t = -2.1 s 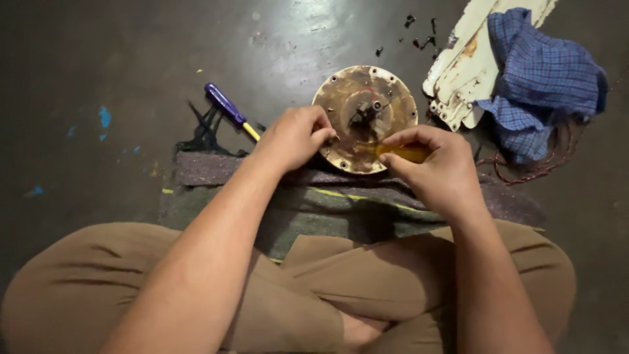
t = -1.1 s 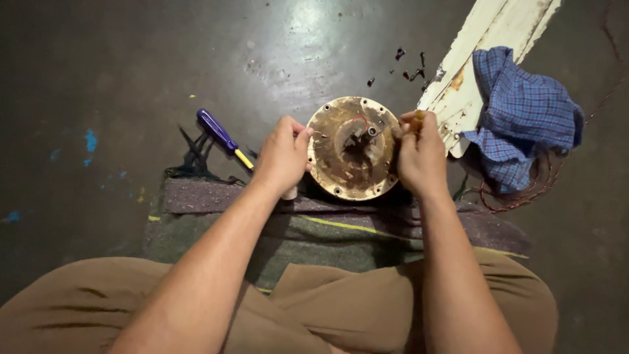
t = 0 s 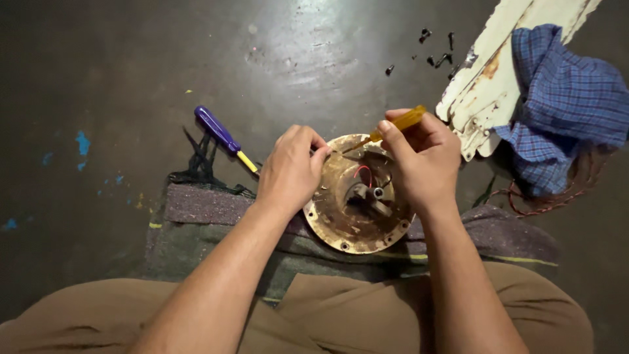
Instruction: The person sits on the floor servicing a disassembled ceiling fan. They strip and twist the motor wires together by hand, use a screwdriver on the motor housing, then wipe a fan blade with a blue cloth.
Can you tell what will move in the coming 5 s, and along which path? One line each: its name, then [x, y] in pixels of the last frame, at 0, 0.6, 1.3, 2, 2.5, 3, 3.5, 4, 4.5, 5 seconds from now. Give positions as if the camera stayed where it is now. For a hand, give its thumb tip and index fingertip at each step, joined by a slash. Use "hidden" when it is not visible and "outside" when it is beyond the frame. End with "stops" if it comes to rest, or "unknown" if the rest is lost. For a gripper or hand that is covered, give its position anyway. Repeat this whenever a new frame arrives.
yellow-handled screwdriver: [389, 128] [384, 127] [376, 137] [360, 145] [404, 97] [380, 111] [370, 116] [377, 118] [370, 120] [375, 122]
left hand: [327, 148]/[317, 147] [323, 146]/[309, 147] [354, 133]/[337, 130] [335, 147]/[332, 148] [332, 144]/[326, 144] [332, 147]/[327, 145] [331, 143]/[328, 138] [334, 147]/[332, 143] stops
right hand: [385, 126]/[388, 117] [380, 122]/[387, 116] [366, 143]/[361, 146] [355, 155]/[361, 144] [390, 100]/[382, 107] [385, 97]/[381, 88] [375, 104]/[375, 106] [389, 100]/[383, 104] [372, 103]/[375, 110] [377, 103]/[383, 115]

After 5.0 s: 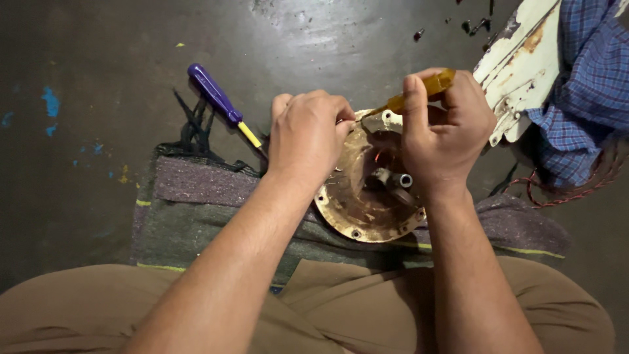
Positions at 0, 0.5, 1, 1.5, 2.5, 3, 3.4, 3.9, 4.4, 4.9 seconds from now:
yellow-handled screwdriver: [405, 98] [400, 100] [398, 99] [389, 94] [394, 96] [393, 93] [401, 98] [392, 99] [400, 101] [393, 103]
right hand: [411, 75]/[415, 90] [408, 77]/[412, 93] [406, 79]/[411, 93] [381, 85]/[388, 89] [398, 77]/[408, 89] [384, 80]/[394, 86] [402, 80]/[410, 89] [395, 81]/[404, 89] [404, 80]/[412, 91] [399, 82]/[407, 92]

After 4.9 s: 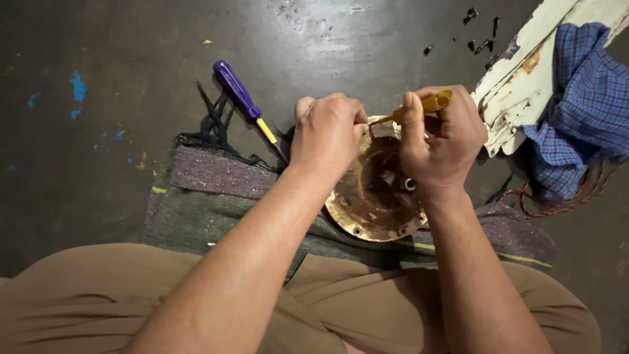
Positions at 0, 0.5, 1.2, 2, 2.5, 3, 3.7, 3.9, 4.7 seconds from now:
yellow-handled screwdriver: [410, 109] [409, 109] [410, 118] [440, 121] outside stops
white cylindrical capacitor with wire leads: hidden hidden hidden hidden [369, 265] [386, 218] [389, 193] [390, 190] hidden
left hand: [363, 129]/[360, 125] [363, 129]/[360, 125] [358, 126]/[356, 124] [396, 97]/[391, 103] [418, 208]/[420, 214] [438, 189]/[432, 182] [429, 154]/[433, 148] [429, 157]/[431, 150] [455, 185]/[453, 181]
right hand: [411, 92]/[418, 102] [408, 92]/[415, 103] [407, 108]/[410, 108] [447, 111]/[456, 83] [436, 226]/[462, 221] [452, 189]/[476, 184] [462, 169]/[455, 156] [465, 164]/[454, 157] [456, 186]/[460, 184]

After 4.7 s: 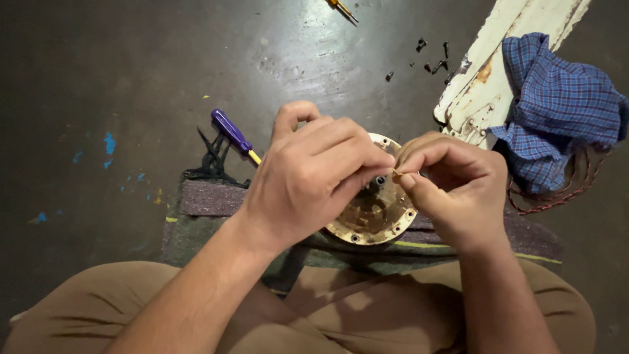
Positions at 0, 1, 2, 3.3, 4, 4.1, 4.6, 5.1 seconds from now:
left hand: [385, 168]/[378, 164] [390, 173]/[386, 169] [370, 157]/[369, 155] [371, 162]/[363, 161] [342, 113]/[336, 124] [345, 119]/[339, 128] [362, 142]/[356, 151] [373, 148]/[378, 157]
right hand: [405, 177]/[408, 174] [413, 170]/[413, 169] [391, 168]/[387, 163] [397, 165]/[409, 161] [453, 117]/[449, 126] [438, 123]/[440, 109] [384, 143]/[388, 133] [408, 144]/[389, 152]

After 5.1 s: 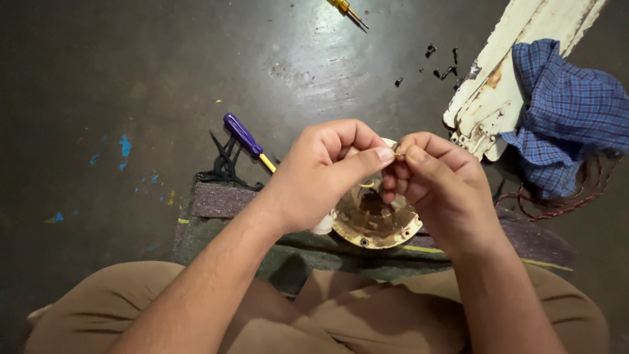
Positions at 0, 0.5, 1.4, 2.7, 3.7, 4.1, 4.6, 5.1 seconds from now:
left hand: [384, 154]/[389, 163] [377, 152]/[385, 162] [374, 154]/[368, 152] [374, 142]/[366, 143] [345, 123]/[339, 124] [340, 126]/[332, 126] [359, 149]/[354, 148] [373, 151]/[369, 148]
right hand: [418, 150]/[399, 158] [399, 159]/[405, 147] [403, 153]/[391, 166] [408, 147]/[408, 132] [399, 155]/[388, 149] [421, 157]/[409, 150] [404, 172]/[403, 152] [393, 165]/[408, 152]

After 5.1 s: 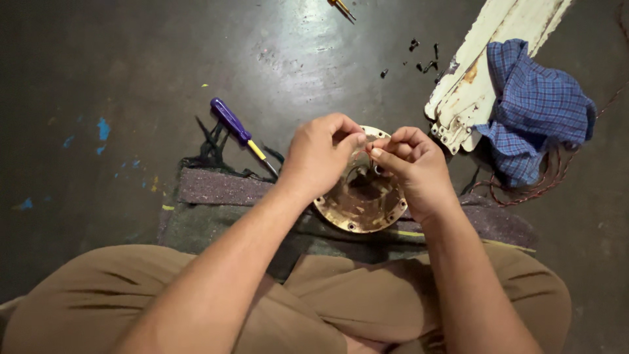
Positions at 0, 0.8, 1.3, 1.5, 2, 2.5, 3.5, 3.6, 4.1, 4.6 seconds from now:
left hand: [361, 137]/[357, 134] [366, 143]/[364, 140] [372, 148]/[368, 145] [371, 149]/[364, 146] [370, 150]/[369, 150] [376, 151]/[371, 159] [378, 156]/[379, 154] [378, 154]/[380, 154] [382, 151]/[380, 150] [378, 148]/[378, 149]
right hand: [379, 152]/[393, 140] [380, 152]/[397, 147] [378, 151]/[392, 142] [378, 153]/[389, 144] [393, 154]/[389, 142] [393, 151]/[390, 148] [394, 156]/[400, 165] [398, 157]/[396, 164] [395, 152]/[397, 161] [392, 157]/[394, 143]

